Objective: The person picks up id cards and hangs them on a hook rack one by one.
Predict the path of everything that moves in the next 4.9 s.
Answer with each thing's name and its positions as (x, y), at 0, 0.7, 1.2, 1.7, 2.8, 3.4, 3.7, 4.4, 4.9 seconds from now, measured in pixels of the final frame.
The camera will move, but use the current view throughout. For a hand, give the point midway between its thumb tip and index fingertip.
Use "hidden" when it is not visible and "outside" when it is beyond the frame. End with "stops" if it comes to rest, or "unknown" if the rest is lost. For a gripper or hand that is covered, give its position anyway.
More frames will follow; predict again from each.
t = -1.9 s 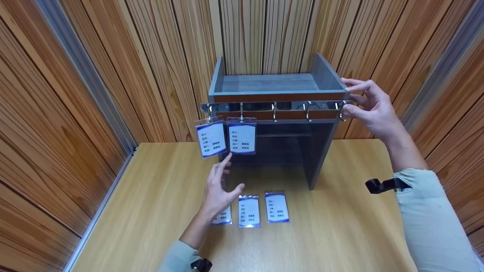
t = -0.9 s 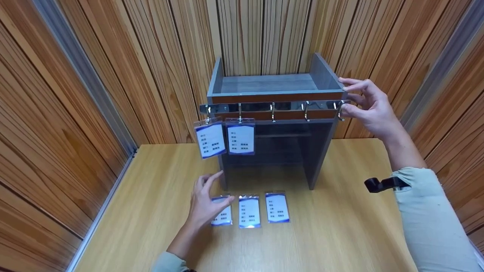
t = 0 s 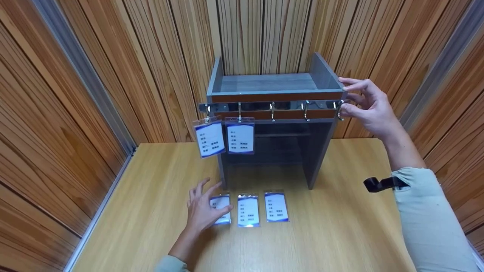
left hand: (231, 194) (231, 198) (231, 202) (231, 205) (230, 207) (229, 206) stops

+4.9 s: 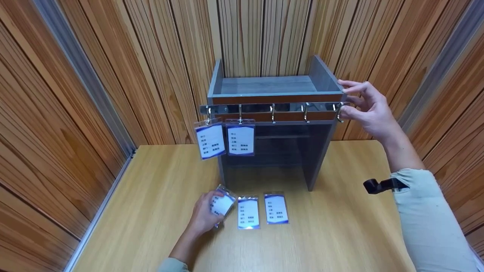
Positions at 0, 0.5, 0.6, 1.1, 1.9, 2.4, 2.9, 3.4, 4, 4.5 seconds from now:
blue and white ID card in clear holder: (220, 205) (225, 201) (226, 201) (231, 195) (240, 190) (248, 188) (254, 184) (261, 178) (268, 168) (272, 159)
left hand: (228, 205) (231, 201) (231, 200) (236, 196) (245, 188) (251, 183) (257, 178) (265, 172) (271, 161) (274, 152)

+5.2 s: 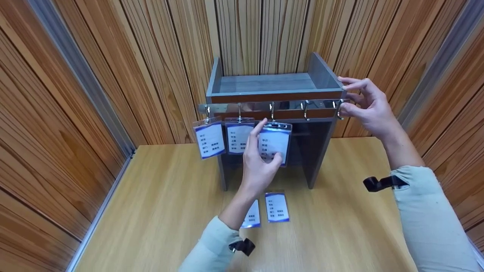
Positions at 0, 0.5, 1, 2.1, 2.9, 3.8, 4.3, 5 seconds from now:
left hand: (277, 136) (277, 132) (276, 132) (277, 131) (275, 132) (273, 140) (271, 145) (269, 153)

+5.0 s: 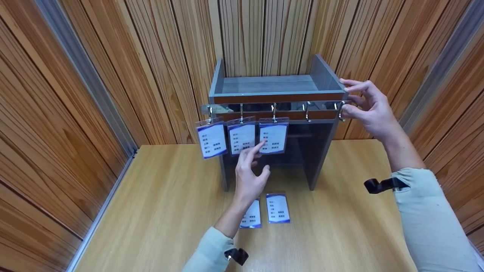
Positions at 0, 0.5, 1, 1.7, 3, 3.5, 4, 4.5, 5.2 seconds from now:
left hand: (270, 154) (268, 161) (266, 172) (264, 183) (263, 199) (263, 206) (262, 208) stops

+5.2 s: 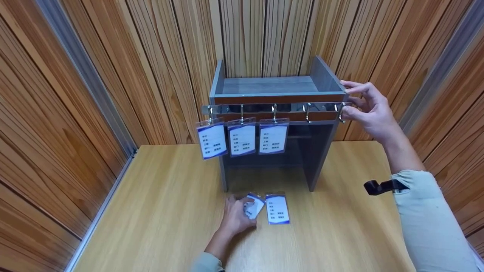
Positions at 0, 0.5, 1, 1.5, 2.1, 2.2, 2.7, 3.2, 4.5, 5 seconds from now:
blue and white ID card in clear holder: (253, 208) (252, 207) (252, 206) (254, 203) (258, 198) (259, 197) (270, 193) (280, 188) (298, 170) (302, 161)
left hand: (259, 211) (259, 211) (260, 206) (259, 204) (263, 197) (263, 197) (273, 192) (281, 186) (297, 166) (302, 157)

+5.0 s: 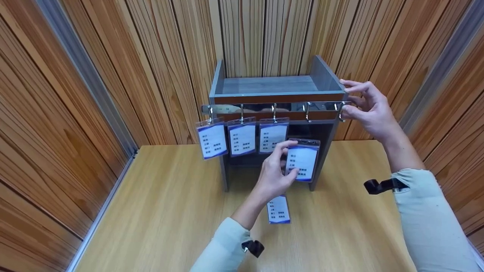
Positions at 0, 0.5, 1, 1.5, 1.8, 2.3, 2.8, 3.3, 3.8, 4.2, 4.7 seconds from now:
blue and white ID card in clear holder: (302, 160) (307, 153) (310, 145) (309, 141) (309, 142) (308, 142) (306, 141) stops
left hand: (302, 156) (307, 147) (310, 140) (310, 135) (310, 135) (309, 135) (308, 134) (302, 139) (300, 144) (300, 151) (297, 159)

